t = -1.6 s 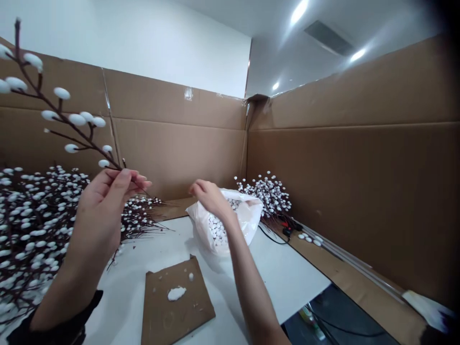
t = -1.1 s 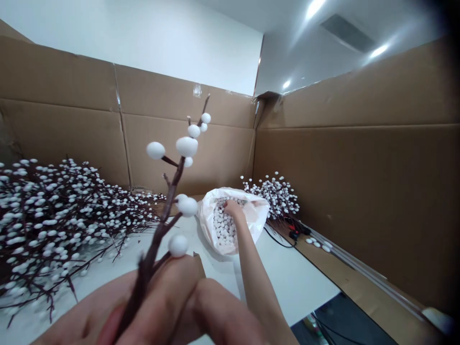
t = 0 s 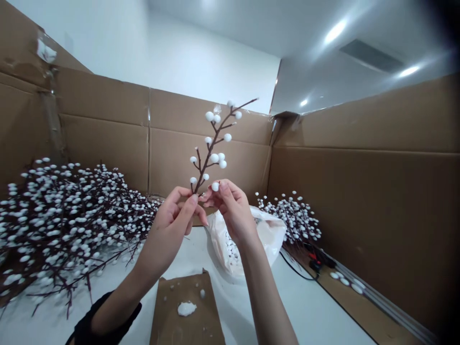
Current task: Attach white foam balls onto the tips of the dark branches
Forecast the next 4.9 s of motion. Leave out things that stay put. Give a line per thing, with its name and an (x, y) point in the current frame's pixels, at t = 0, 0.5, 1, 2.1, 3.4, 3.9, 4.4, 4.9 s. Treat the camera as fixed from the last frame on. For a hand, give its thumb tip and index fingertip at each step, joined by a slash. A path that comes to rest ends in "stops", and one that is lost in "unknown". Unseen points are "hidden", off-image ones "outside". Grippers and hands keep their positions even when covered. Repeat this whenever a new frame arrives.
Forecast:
dark branch with white foam balls: (203, 171) (205, 171) (204, 171) (202, 174) (180, 181) (177, 185) (184, 188) (185, 193)
white foam ball: (216, 187) (206, 192) (203, 192) (197, 195) (180, 207) (181, 206) (181, 213) (182, 217)
left hand: (199, 195)/(198, 204) (197, 196)/(194, 211) (194, 197)/(194, 211) (190, 199)/(190, 213) (180, 185)/(175, 187) (180, 184)/(172, 184) (187, 187)/(182, 192) (189, 189)/(185, 188)
right hand: (220, 180)/(211, 192) (211, 185)/(202, 197) (209, 187)/(202, 202) (203, 190)/(197, 205) (185, 200)/(180, 211) (229, 212)/(231, 218) (230, 217)/(233, 215) (231, 220)/(233, 218)

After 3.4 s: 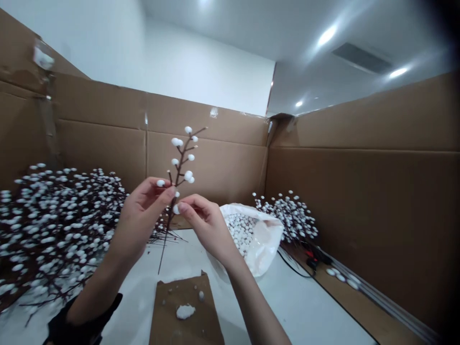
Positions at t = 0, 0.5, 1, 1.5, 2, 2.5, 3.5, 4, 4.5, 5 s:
dark branch with white foam balls: (176, 184) (173, 188) (181, 191) (181, 196) (186, 199) (185, 196) (197, 195) (195, 198) (194, 199) (192, 199)
white foam ball: (176, 209) (177, 208) (177, 215) (179, 219) (182, 224) (180, 223) hidden hidden (187, 228) (186, 230)
white foam ball: hidden hidden hidden hidden hidden (237, 199) (207, 192) (203, 194) stops
left hand: (177, 188)/(172, 190) (176, 187)/(169, 187) (183, 190)/(179, 194) (185, 191)/(181, 191) (189, 195)/(186, 197) (189, 194)/(186, 196) (192, 201)/(197, 202) (191, 202)/(195, 205) stops
right hand: (181, 203)/(176, 213) (227, 213)/(229, 219) (228, 218)/(231, 217) (230, 222)/(232, 220) (229, 225)/(231, 224) (238, 194)/(232, 196) (212, 191)/(205, 189) (207, 193)/(201, 190) stops

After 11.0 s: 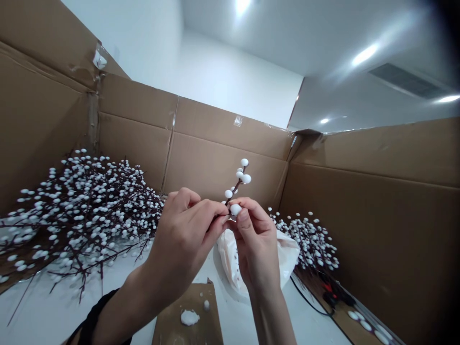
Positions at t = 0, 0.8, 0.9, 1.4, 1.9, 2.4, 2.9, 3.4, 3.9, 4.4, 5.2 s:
dark branch with white foam balls: (225, 205) (223, 205) (223, 203) (230, 214) (222, 239) (198, 225) (207, 234) (206, 230) (209, 220) stops
white foam ball: hidden hidden hidden (222, 249) (228, 270) hidden hidden hidden hidden hidden hidden
white foam ball: (235, 210) (234, 207) (234, 204) (232, 205) (216, 195) (186, 194) (199, 201) (202, 205) (203, 208) (202, 209) (202, 212)
white foam ball: hidden hidden hidden hidden hidden hidden hidden hidden (245, 211) (238, 207) (233, 207)
left hand: (222, 214)/(226, 220) (217, 212)/(224, 221) (216, 210)/(225, 217) (226, 213)/(231, 218) (212, 199)/(221, 196) (203, 198)/(198, 194) (219, 206)/(213, 206) (220, 207)/(214, 209) (221, 205)/(219, 214) (222, 205)/(224, 209) (221, 207)/(221, 217)
right hand: (239, 206)/(233, 205) (236, 205)/(229, 205) (241, 203)/(231, 200) (243, 197)/(235, 201) (230, 210)/(230, 217) (227, 213)/(216, 202) (250, 231)/(252, 230) (243, 229)/(245, 228) (238, 215)/(247, 211) (240, 206)/(245, 211) (236, 207)/(237, 213)

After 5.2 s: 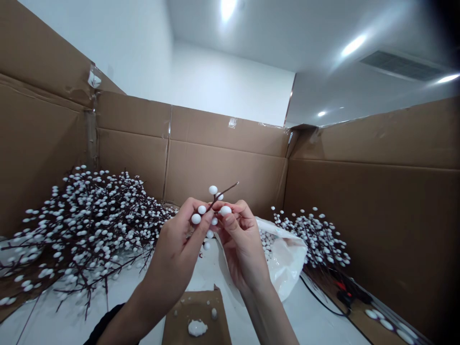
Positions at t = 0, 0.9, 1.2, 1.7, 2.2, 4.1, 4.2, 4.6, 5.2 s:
dark branch with white foam balls: (206, 226) (206, 228) (207, 229) (210, 228) (208, 229) (201, 250) (201, 251) (200, 255) (198, 254)
white foam ball: (225, 211) (222, 215) (222, 215) (227, 214) (224, 213) (204, 225) (205, 227) (207, 232) (206, 233)
left hand: (213, 211)/(215, 221) (214, 214)/(215, 223) (213, 215)/(216, 222) (216, 216)/(218, 222) (214, 215)/(216, 222) (202, 199)/(204, 209) (205, 202)/(206, 211) (207, 204)/(207, 213) (210, 205)/(204, 214)
right hand: (227, 211)/(231, 217) (221, 216)/(228, 222) (222, 216)/(229, 221) (225, 215)/(233, 220) (222, 213)/(226, 220) (248, 227)/(251, 229) unknown

